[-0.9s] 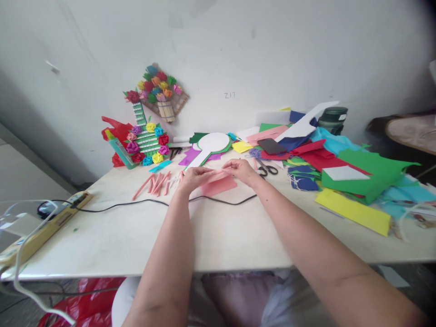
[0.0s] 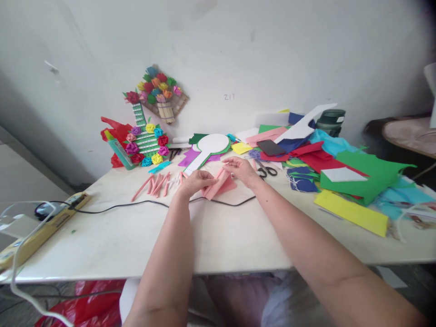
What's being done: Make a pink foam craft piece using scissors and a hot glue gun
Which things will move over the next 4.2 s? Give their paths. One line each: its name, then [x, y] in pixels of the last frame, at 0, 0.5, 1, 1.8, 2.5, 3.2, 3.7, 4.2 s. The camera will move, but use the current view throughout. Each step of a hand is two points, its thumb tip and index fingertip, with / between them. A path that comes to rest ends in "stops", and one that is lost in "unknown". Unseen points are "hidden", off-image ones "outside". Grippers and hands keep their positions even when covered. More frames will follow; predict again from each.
folded pink foam piece: [217, 183] [210, 175] [210, 174] [212, 175] [213, 176] stops
white hot glue gun: hidden [239, 171] [238, 170] [235, 159] [235, 163] stops
left hand: [217, 182]/[212, 185] [209, 168]/[206, 172] [207, 169]/[206, 171] [210, 171]/[209, 172] [210, 173]/[210, 174] [211, 175]/[211, 177] stops
right hand: [224, 167]/[222, 163] [246, 162]/[243, 160] [245, 177]/[243, 168] [226, 166]/[230, 171] [228, 168]/[233, 175] [227, 173]/[233, 178] stops

